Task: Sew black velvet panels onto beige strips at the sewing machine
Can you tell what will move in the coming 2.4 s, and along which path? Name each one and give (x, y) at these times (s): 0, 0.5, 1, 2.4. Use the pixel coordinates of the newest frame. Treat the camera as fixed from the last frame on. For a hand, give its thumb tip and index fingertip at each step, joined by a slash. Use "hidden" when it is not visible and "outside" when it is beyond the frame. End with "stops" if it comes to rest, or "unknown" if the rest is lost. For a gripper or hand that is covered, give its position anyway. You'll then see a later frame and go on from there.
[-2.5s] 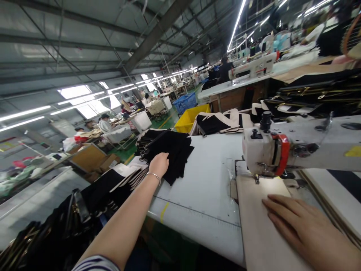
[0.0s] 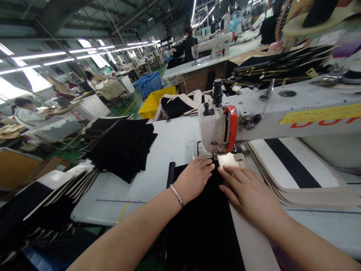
black velvet panel: (202, 220) (197, 212) (196, 195) (194, 143)
beige strip: (247, 226) (243, 216) (238, 203) (227, 160)
left hand: (215, 181)/(218, 173) outside/(234, 260) (221, 218)/(230, 205) (210, 172)/(217, 171)
right hand: (225, 191)/(220, 174) outside/(240, 255) (248, 267)/(234, 240) (225, 190)/(221, 175)

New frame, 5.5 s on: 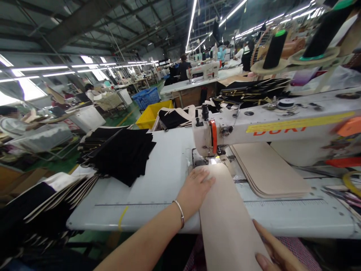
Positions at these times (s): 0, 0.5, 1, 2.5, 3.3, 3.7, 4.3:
black velvet panel: (125, 154) (125, 154) (128, 152) (197, 217) (196, 213) (196, 211) (194, 202)
beige strip with striped reverse: (227, 222) (220, 211) (216, 202) (233, 215) (229, 209) (229, 208) (223, 195)
left hand: (210, 188)/(217, 181) (209, 179)/(214, 174) (132, 163)/(130, 155) (199, 171)/(205, 167) (207, 175)/(210, 171) (206, 174)/(209, 170) (211, 245)/(219, 209)

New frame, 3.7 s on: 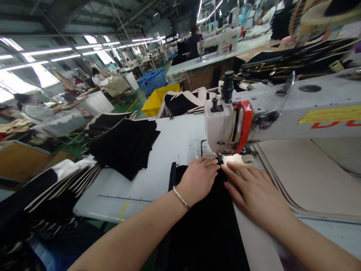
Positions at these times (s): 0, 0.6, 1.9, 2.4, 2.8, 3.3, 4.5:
black velvet panel: (204, 220) (202, 211) (200, 193) (198, 172) (196, 157) (195, 149) (193, 133)
beige strip with striped reverse: (251, 227) (243, 209) (244, 201) (238, 177) (235, 167) (234, 163) (239, 159)
left hand: (218, 173)/(222, 168) (222, 268)/(236, 223) (224, 213)/(234, 201) (220, 220)/(230, 214) (216, 197)/(226, 194) (217, 186)/(225, 183) (215, 161)/(221, 161)
right hand: (229, 185)/(223, 167) (242, 232)/(233, 204) unknown

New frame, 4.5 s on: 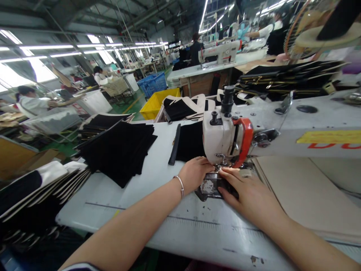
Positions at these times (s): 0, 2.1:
left hand: (212, 171)/(217, 171) (149, 196)/(149, 179)
right hand: (223, 188)/(221, 173) (289, 203)/(287, 180)

